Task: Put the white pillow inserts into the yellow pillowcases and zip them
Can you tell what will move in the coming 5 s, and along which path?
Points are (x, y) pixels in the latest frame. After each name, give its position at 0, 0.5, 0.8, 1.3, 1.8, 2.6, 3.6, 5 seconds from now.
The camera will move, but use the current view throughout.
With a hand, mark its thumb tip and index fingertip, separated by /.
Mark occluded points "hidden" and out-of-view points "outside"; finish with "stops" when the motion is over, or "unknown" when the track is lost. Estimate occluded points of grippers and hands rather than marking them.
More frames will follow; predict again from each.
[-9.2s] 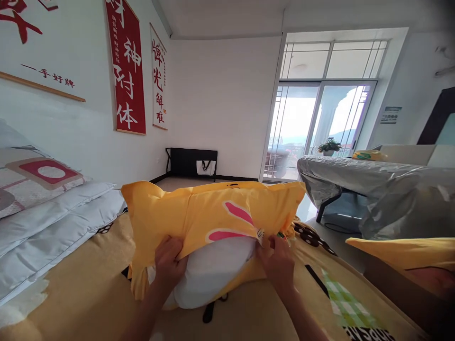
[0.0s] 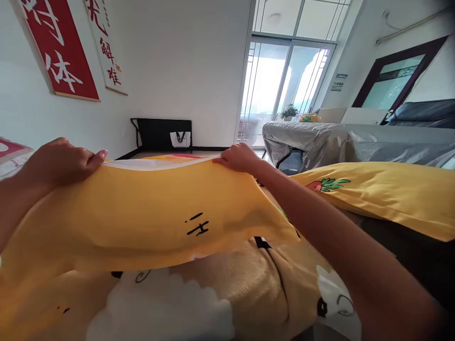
yellow rabbit pillowcase: (153, 208) (185, 189) (184, 198) (178, 188) (182, 191) (179, 193) (180, 199) (189, 135)
white pillow insert: (149, 165) (183, 173) (184, 182) (181, 204) (184, 214) (177, 217) (173, 232) (185, 157)
left hand: (100, 146)/(77, 160) (146, 174)/(136, 183) (147, 185)/(138, 197) (139, 221)/(128, 229) unknown
right hand: (215, 153)/(229, 157) (223, 171)/(233, 176) (222, 185)/(231, 188) (231, 215)/(242, 209) (248, 197)/(244, 187) (234, 207)/(242, 201) (237, 205)/(239, 207) (233, 150)/(242, 162)

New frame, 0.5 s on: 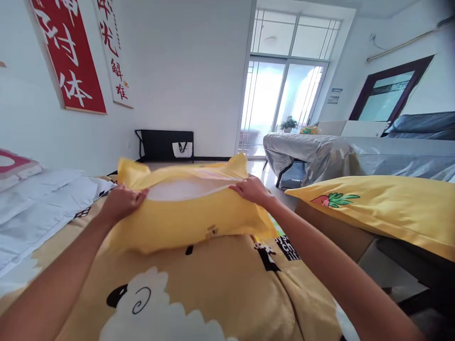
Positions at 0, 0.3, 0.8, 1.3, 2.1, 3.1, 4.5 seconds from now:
yellow rabbit pillowcase: (188, 207) (187, 216) (182, 206) (185, 209) (183, 212) (184, 218) (194, 154)
white pillow insert: (186, 190) (187, 199) (184, 224) (187, 235) (180, 240) (176, 256) (190, 176)
left hand: (150, 191)/(139, 200) (150, 203)/(140, 215) (141, 243)/(128, 252) unknown
right hand: (228, 187)/(237, 192) (227, 202)/(235, 204) (237, 236)/(248, 229) (254, 216)/(249, 205) (240, 226)/(248, 220) (243, 224)/(245, 226) (238, 169)/(247, 181)

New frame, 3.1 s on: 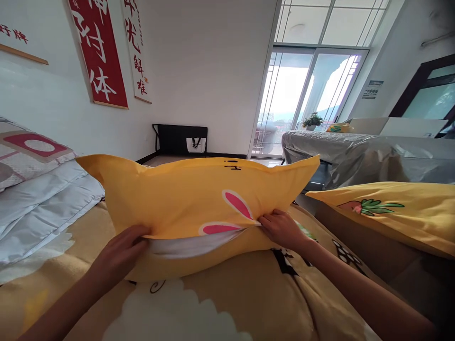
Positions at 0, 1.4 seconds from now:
yellow rabbit pillowcase: (200, 210) (215, 146)
white pillow insert: (192, 245) (210, 168)
left hand: (139, 240)/(147, 244) (170, 164)/(161, 178)
right hand: (260, 222)/(262, 225) (261, 163)/(270, 177)

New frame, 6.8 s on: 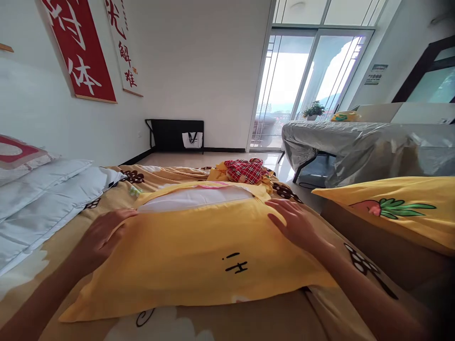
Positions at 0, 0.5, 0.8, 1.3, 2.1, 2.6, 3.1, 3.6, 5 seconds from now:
yellow rabbit pillowcase: (199, 244) (192, 226) (186, 201) (160, 254) (160, 178) (182, 223) (133, 251) (170, 190) (171, 130)
white pillow insert: (193, 198) (177, 177) (173, 175) (166, 188) (131, 124) (145, 208) (166, 329) hidden hidden
left hand: (129, 227)/(137, 214) (130, 176)/(116, 194) (114, 169)/(98, 184) (111, 187)/(109, 187) (13, 162)/(19, 168) (124, 272)/(125, 269) unknown
right hand: (270, 214)/(264, 204) (238, 172)/(253, 176) (229, 170)/(241, 175) (218, 185)/(228, 179) (243, 138)/(239, 143) (240, 258)/(243, 251) (212, 273)/(230, 281) (238, 216)/(237, 215) (260, 184)/(255, 197)

